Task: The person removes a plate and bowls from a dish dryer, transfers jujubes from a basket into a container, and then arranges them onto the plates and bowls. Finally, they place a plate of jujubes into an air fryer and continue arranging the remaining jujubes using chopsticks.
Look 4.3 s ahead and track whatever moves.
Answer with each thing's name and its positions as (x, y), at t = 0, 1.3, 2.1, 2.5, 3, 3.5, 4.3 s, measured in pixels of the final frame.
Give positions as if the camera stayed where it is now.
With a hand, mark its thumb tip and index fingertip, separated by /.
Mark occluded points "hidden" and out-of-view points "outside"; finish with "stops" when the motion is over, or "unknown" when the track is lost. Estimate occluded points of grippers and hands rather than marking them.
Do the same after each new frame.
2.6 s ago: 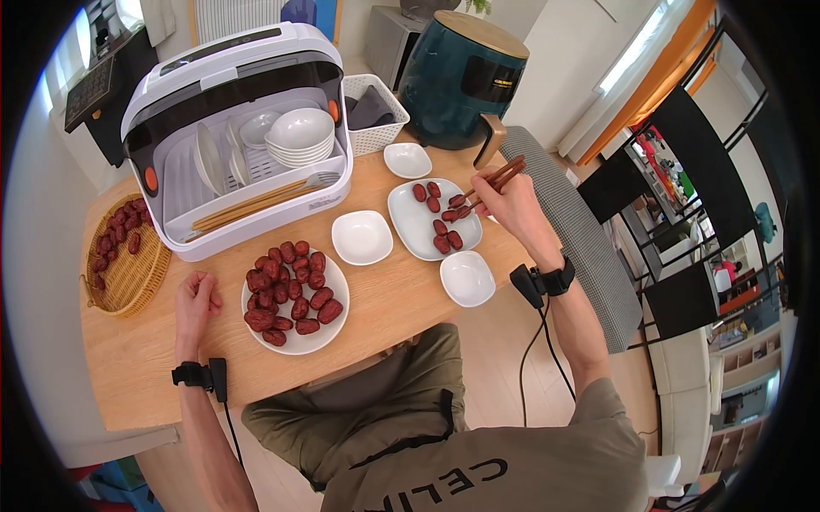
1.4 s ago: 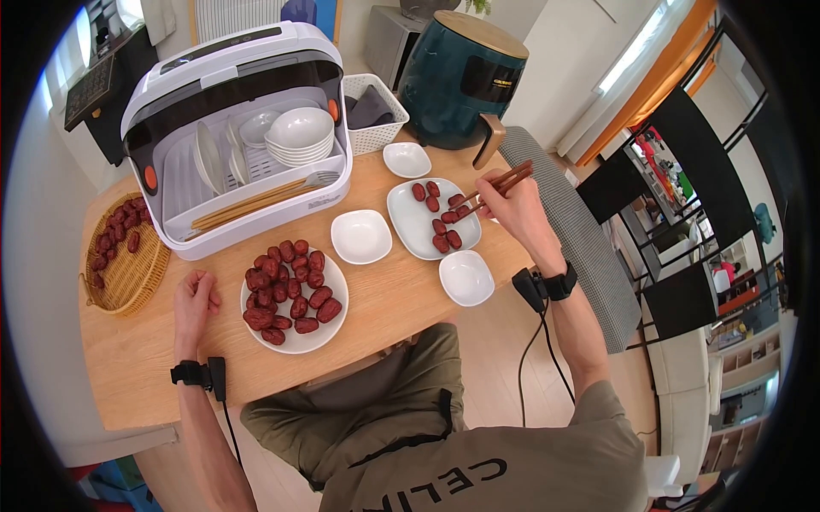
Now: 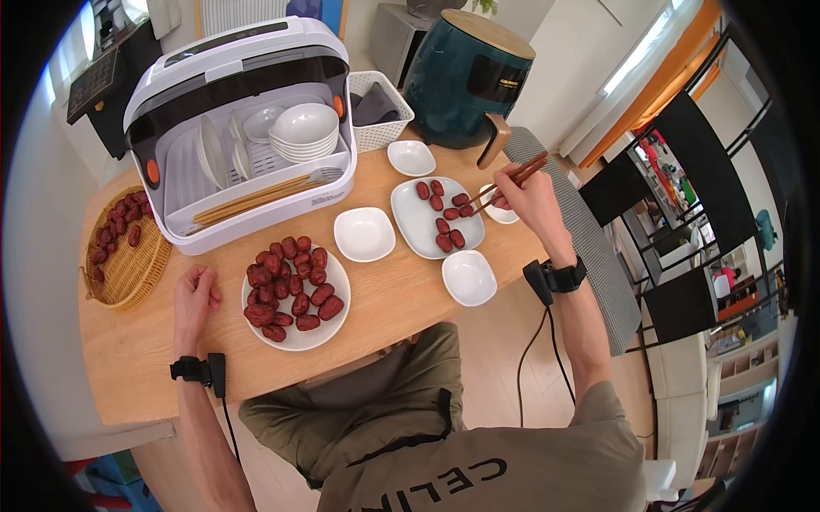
brown wooden chopsticks: (507, 180) (505, 167) (495, 178) (497, 177) (497, 178) (498, 177) (491, 185)
right hand: (500, 175)/(499, 184) (493, 160)/(493, 168) (483, 177)/(485, 177) (482, 178)/(485, 178) (485, 176)/(488, 178) (487, 176)/(491, 180) (488, 165)/(476, 173)

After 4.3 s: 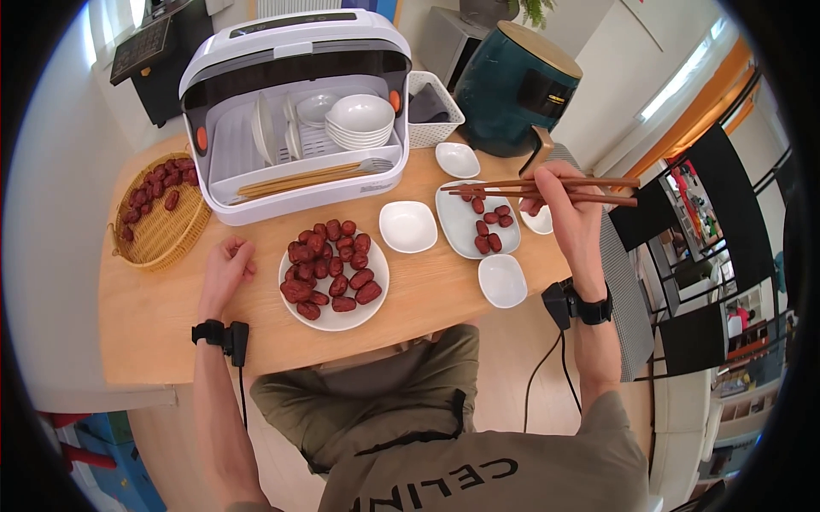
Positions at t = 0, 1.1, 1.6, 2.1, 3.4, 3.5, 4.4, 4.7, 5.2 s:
brown wooden chopsticks: (541, 191) (412, 266) (410, 260) (418, 256) (483, 213) (511, 204) (508, 211) (512, 209) (519, 208)
red jujube: (346, 253) (346, 253) (346, 253) (346, 253) (393, 224) (426, 209) (454, 211) stops
right hand: (540, 172)/(528, 178) (392, 268)/(394, 262) (386, 265)/(386, 258) (402, 254)/(401, 256) (484, 197)/(475, 201) (514, 187)/(506, 189) (500, 199)/(495, 201) (504, 198)/(497, 201) (514, 197)/(509, 199)

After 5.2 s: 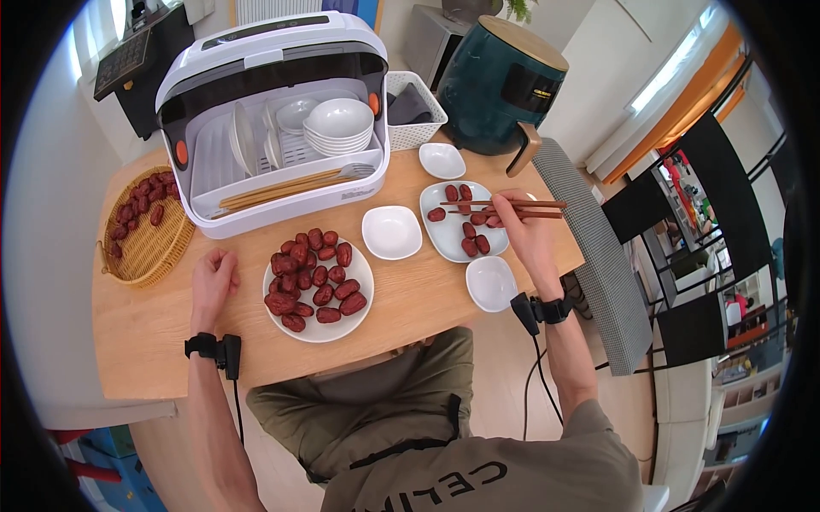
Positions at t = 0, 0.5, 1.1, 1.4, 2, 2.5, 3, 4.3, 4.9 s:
brown wooden chopsticks: (505, 209) (501, 212) (498, 213) (495, 208) (501, 203) (496, 204) (503, 207) (487, 219) (509, 227)
red jujube: (325, 252) (325, 252) (325, 252) (325, 252) (325, 252) (325, 252) (325, 252) (399, 219) (441, 229)
right hand: (499, 198)/(495, 200) (492, 202)/(489, 203) (490, 205)/(486, 204) (487, 198)/(483, 199) (492, 193)/(487, 195) (487, 191)/(483, 195) (494, 195)/(488, 196) (480, 208)/(474, 207) (502, 219)/(497, 218)

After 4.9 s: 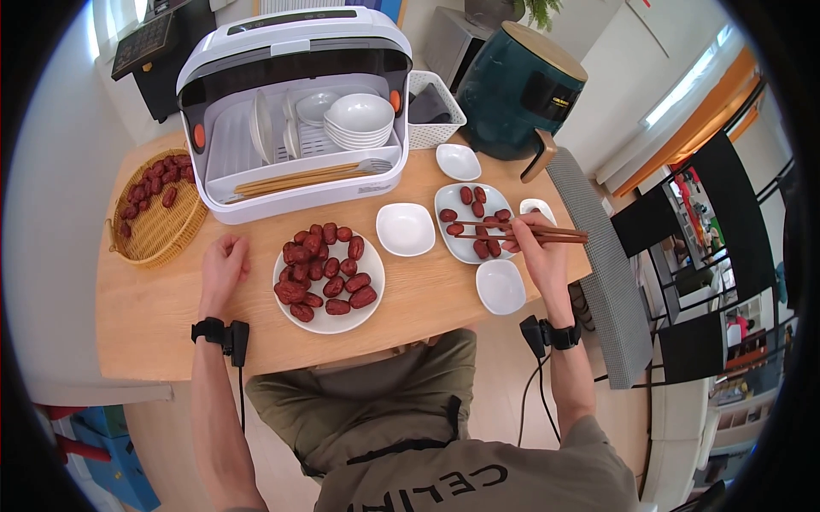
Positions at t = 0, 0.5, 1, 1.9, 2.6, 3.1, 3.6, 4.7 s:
brown wooden chopsticks: (523, 232) (523, 235) (527, 236) (529, 234) (520, 230) (527, 233) (477, 245) (408, 246)
right hand: (517, 223)/(511, 221) (518, 226)/(513, 224) (525, 222)/(519, 224) (529, 220)/(522, 221) (519, 218)/(513, 219) (526, 219)/(520, 222) (476, 234)/(468, 233) (390, 244)/(388, 239)

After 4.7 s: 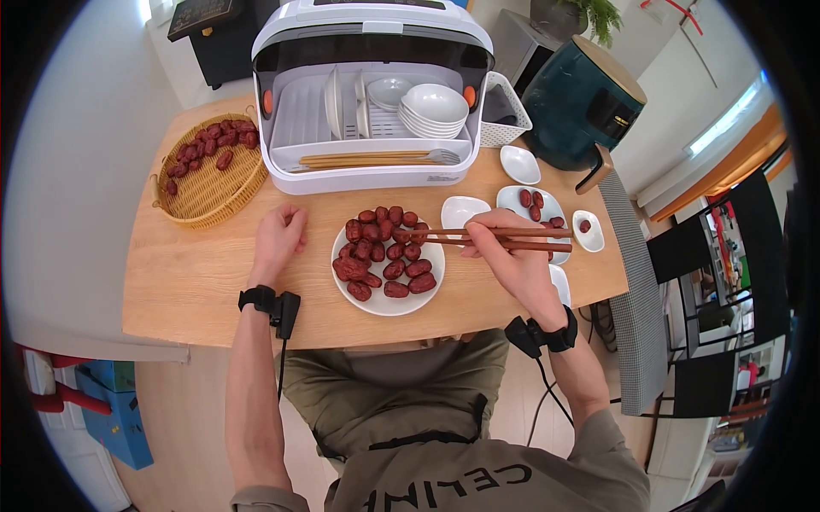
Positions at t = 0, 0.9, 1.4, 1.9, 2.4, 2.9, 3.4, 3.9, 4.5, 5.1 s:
brown wooden chopsticks: (487, 237) (516, 259) (519, 246) (518, 236) (510, 249) (501, 249) (499, 248) (543, 243) (599, 226) (588, 222)
red jujube: (411, 252) (434, 246) (430, 253) (429, 253) (428, 245) (425, 247) (424, 249) (454, 234) (530, 221) (524, 223)
right hand: (471, 232)/(467, 227) (500, 254)/(499, 251) (498, 241)/(497, 240) (500, 225)/(496, 230) (491, 242)/(489, 241) (479, 246)/(478, 241) (478, 242)/(477, 240) (531, 232)/(526, 228) (595, 214)/(588, 216) (583, 212)/(574, 218)

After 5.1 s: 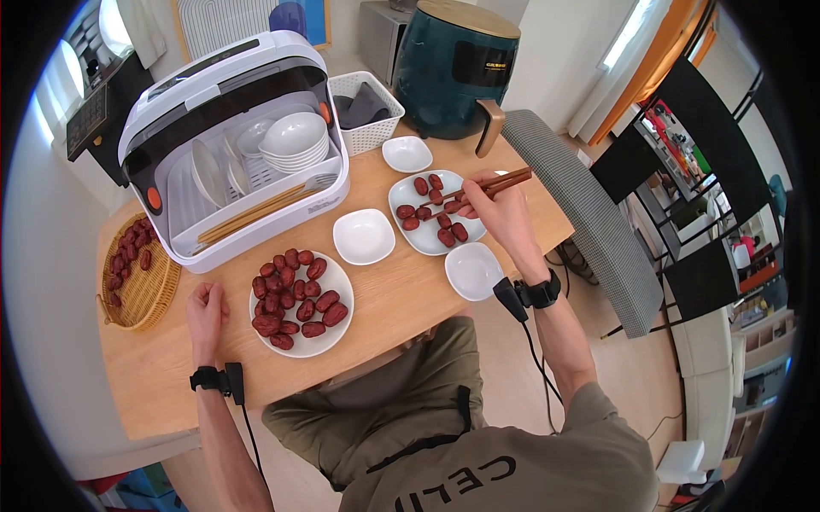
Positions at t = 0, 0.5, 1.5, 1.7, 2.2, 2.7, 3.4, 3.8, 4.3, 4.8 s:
brown wooden chopsticks: (480, 191) (492, 190) (558, 189) (561, 204) (535, 205) (503, 177) (492, 174) (486, 177) (470, 179) (473, 180)
right hand: (470, 183)/(465, 191) (482, 179)/(476, 186) (565, 173)/(553, 173) (565, 190)/(555, 189) (535, 194)/(526, 194) (496, 171)/(490, 173) (485, 171)/(480, 172) (473, 173)/(470, 181) (461, 177)/(462, 187) (459, 175)/(460, 183)

